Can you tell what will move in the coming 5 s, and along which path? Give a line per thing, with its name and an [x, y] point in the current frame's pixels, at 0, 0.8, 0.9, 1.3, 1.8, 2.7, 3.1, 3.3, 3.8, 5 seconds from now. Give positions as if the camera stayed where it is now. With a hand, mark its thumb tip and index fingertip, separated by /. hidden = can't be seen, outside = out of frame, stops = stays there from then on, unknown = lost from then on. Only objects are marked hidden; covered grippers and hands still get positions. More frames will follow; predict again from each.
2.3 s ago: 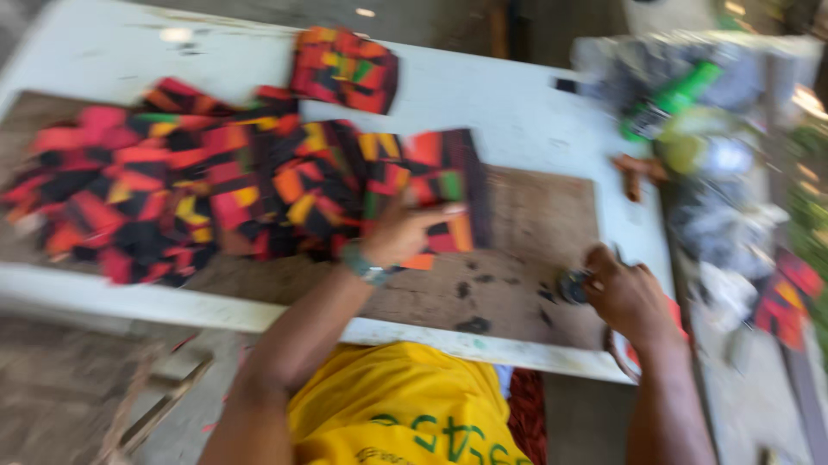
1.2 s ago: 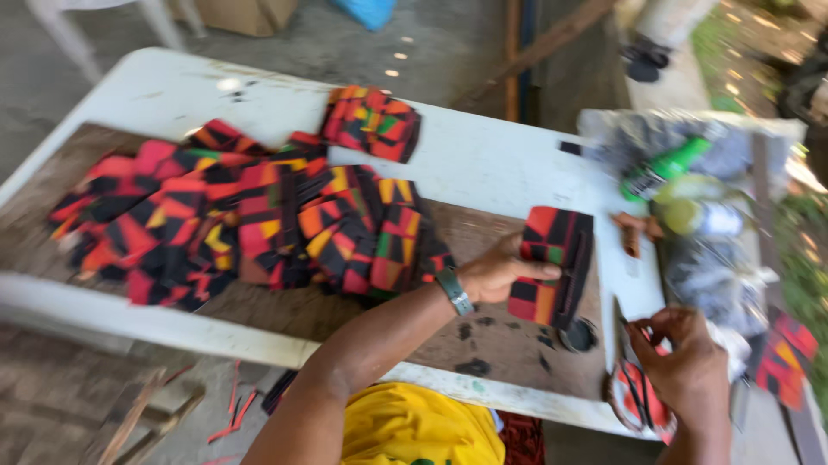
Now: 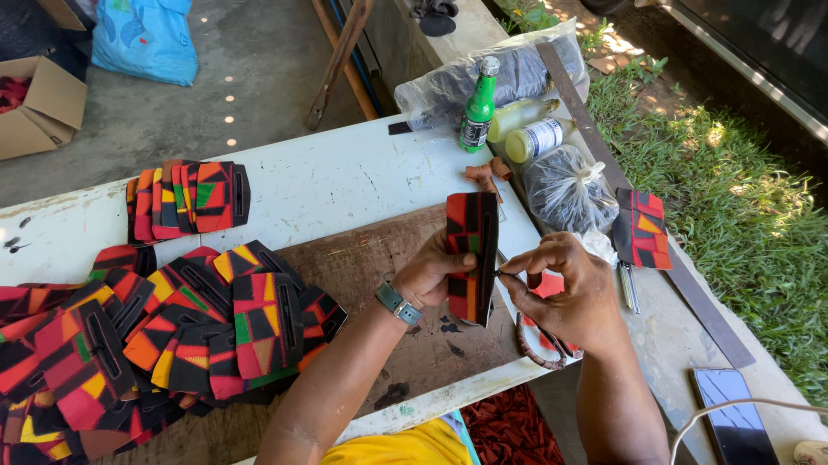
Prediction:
red and black patterned pouch panel: [471, 258] [447, 245] [445, 240] [439, 235] [452, 265] [450, 298] [448, 282] [444, 264] [431, 246] [223, 184]
small black-tipped dye applicator: [502, 273] [493, 255] [487, 267] [475, 306] [481, 281] [491, 245] [480, 253] [473, 266] [462, 310] [471, 285]
left hand: [471, 259]/[481, 239] [451, 249]/[460, 233] [449, 243]/[456, 227] [444, 237]/[450, 222] [455, 269]/[463, 250] [445, 300]/[460, 277] [448, 285]/[460, 259] [447, 266]/[453, 246] [435, 250]/[439, 231] [228, 183]/[202, 167]
right hand: [505, 279]/[535, 261] [506, 260]/[543, 241] [499, 270]/[536, 251] [480, 313]/[511, 302] [486, 289]/[523, 279] [498, 250]/[540, 237] [486, 261]/[523, 247] [478, 276]/[513, 261] [468, 315]/[500, 313] [481, 292]/[504, 273]

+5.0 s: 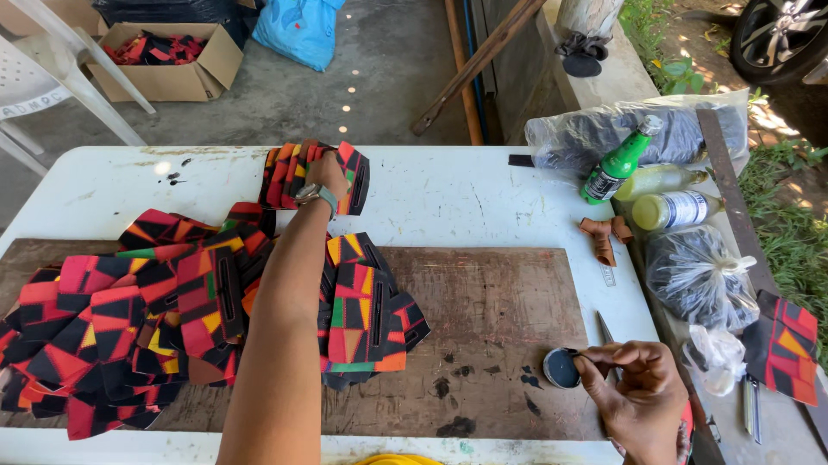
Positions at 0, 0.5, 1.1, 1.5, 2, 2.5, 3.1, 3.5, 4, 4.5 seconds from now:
red and black patterned pouch panel: [358, 314] [351, 312] [394, 299] [488, 297] [566, 303] [568, 302] [553, 341] [548, 358] [554, 349] [557, 312]
small black-tipped dye applicator: [576, 354] [560, 350] [580, 353] [596, 356] [619, 360] [601, 372] [595, 340] [605, 320] [605, 319] [591, 348]
left hand: [350, 178]/[333, 159] [355, 312]/[347, 260] [384, 268]/[386, 249] [483, 277]/[492, 267] [565, 284]/[573, 265] [566, 284]/[572, 268] [555, 320]/[569, 299] [549, 339]/[568, 318] [554, 332]/[570, 308] [557, 293]/[566, 272]
right hand: [585, 365]/[618, 354] [563, 361]/[579, 346] [567, 368]/[574, 350] [572, 370]/[584, 356] [625, 369]/[678, 371] [599, 379]/[648, 382] [598, 350]/[646, 353] [610, 329]/[660, 330] [607, 326]/[656, 329] [588, 353]/[632, 356]

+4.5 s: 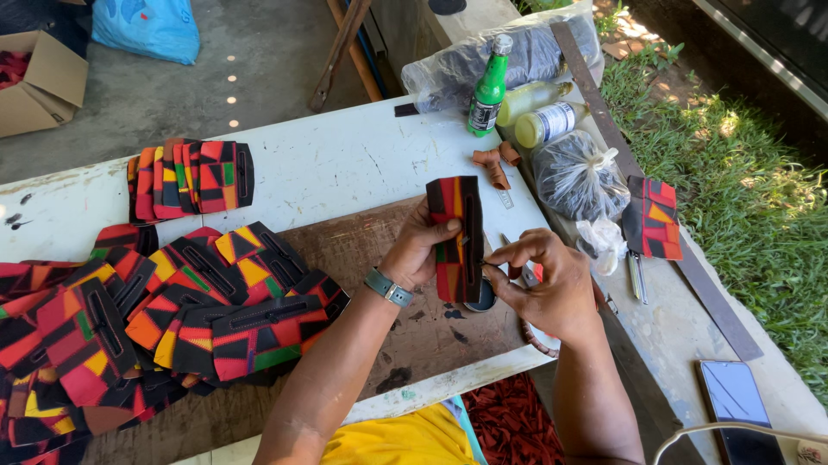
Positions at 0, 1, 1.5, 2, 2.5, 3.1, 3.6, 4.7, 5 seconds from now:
red and black patterned pouch panel: [455, 239] [459, 261] [449, 280] [226, 154] [219, 166] [222, 174] stops
red and black patterned pouch panel: [269, 336] [269, 336] [269, 336] [269, 336] [269, 336] [266, 330] [299, 338] [349, 253] [432, 216]
small black-tipped dye applicator: [488, 262] [489, 271] [496, 232] [517, 259] [493, 263] [472, 278] hidden [493, 275] [505, 261]
left hand: [457, 222]/[462, 201] [461, 246]/[469, 221] [451, 255]/[463, 233] [235, 150]/[227, 142] [225, 162]/[201, 148] [258, 354]/[234, 294] [276, 332]/[278, 296] [333, 226]/[335, 214] [431, 215]/[432, 194]
right hand: [488, 268]/[520, 258] [493, 278]/[530, 274] [507, 243]/[543, 233] [526, 265]/[556, 251] [502, 270]/[526, 254] [473, 285]/[478, 267] [478, 286]/[475, 273] [500, 283]/[518, 267] [513, 268]/[548, 259]

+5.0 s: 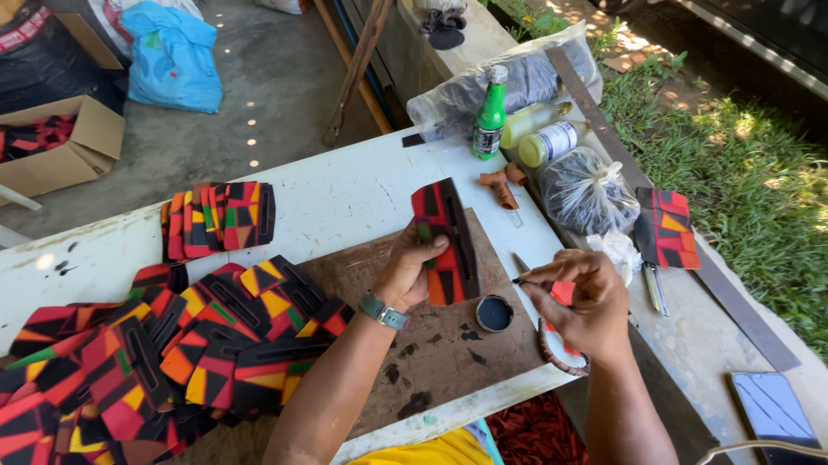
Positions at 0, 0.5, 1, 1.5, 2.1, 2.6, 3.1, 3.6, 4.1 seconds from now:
red and black patterned pouch panel: [445, 242] [472, 241] [480, 265] [474, 293] [472, 260] [462, 241] [461, 241] [473, 267] [474, 274]
small black-tipped dye applicator: [519, 282] [506, 300] [509, 275] [516, 235] [501, 262] [497, 292] [502, 311] [507, 269] [501, 293]
left hand: [444, 240]/[444, 221] [471, 236]/[474, 216] [480, 260]/[487, 233] [473, 289]/[487, 262] [471, 255]/[478, 229] [461, 239]/[464, 218] [459, 236]/[464, 218] [474, 262]/[480, 232] [473, 270]/[480, 243]
right hand: [528, 288]/[561, 277] [510, 307]/[552, 297] [514, 280]/[553, 275] [524, 243]/[564, 231] [506, 269]/[541, 257] [504, 298]/[538, 293] [506, 317]/[543, 313] [513, 277]/[550, 274] [508, 294]/[546, 295]

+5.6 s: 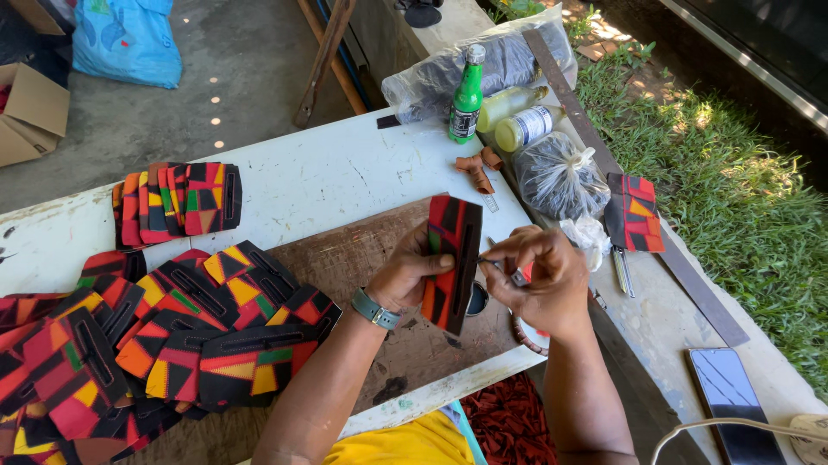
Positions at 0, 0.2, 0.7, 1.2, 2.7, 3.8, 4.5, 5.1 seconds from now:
red and black patterned pouch panel: [452, 264] [452, 278] [236, 177] [217, 187] [221, 195] stops
red and black patterned pouch panel: [256, 364] [256, 364] [256, 364] [256, 364] [318, 341] [441, 223] [449, 216] [465, 239]
small black-tipped dye applicator: [483, 260] [492, 234] [521, 262] [486, 280] hidden [484, 275] [484, 266] [498, 237]
left hand: [449, 260]/[460, 233] [452, 276]/[466, 248] [248, 187]/[235, 163] [220, 190]/[194, 168] [316, 342]/[308, 325] [440, 219]/[442, 201] [448, 211]/[453, 194] [467, 232]/[476, 212]
right hand: [486, 265]/[525, 259] [496, 239]/[535, 227] [527, 266]/[559, 256] [496, 286]/[519, 272] [468, 284]/[461, 272] [492, 279]/[523, 261] [489, 272]/[524, 255] [503, 243]/[540, 226]

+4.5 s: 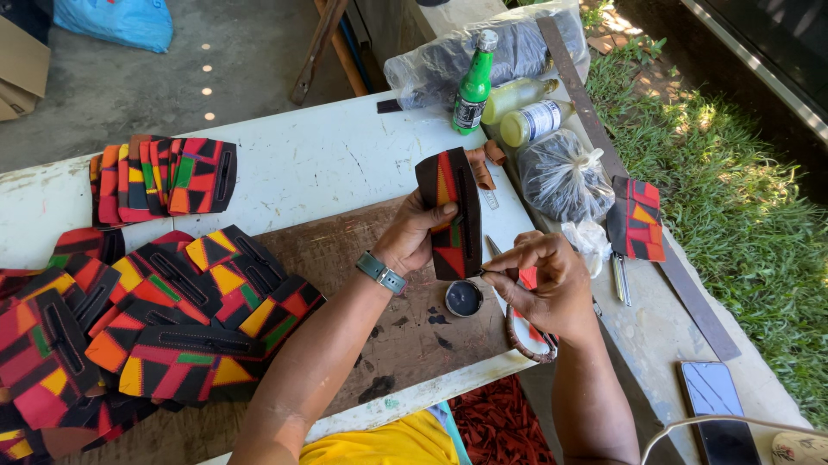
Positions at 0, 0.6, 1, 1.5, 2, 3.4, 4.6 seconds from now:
red and black patterned pouch panel: [450, 213] [464, 239] [467, 262] [463, 267] [469, 258] [447, 273] [439, 251]
small black-tipped dye applicator: [484, 271] [501, 241] [510, 223] [513, 211] [508, 217] [491, 242] [474, 236]
left hand: [449, 207]/[455, 189] [467, 232]/[478, 210] [472, 256]/[484, 237] [464, 262]/[481, 243] [476, 257]/[483, 230] [450, 267]/[462, 243] [444, 247]/[454, 215]
right hand: [488, 278]/[527, 264] [506, 248]/[547, 233] [517, 229]/[559, 217] [522, 221]/[567, 208] [521, 220]/[547, 196] [502, 244]/[539, 218] [483, 238]/[517, 214]

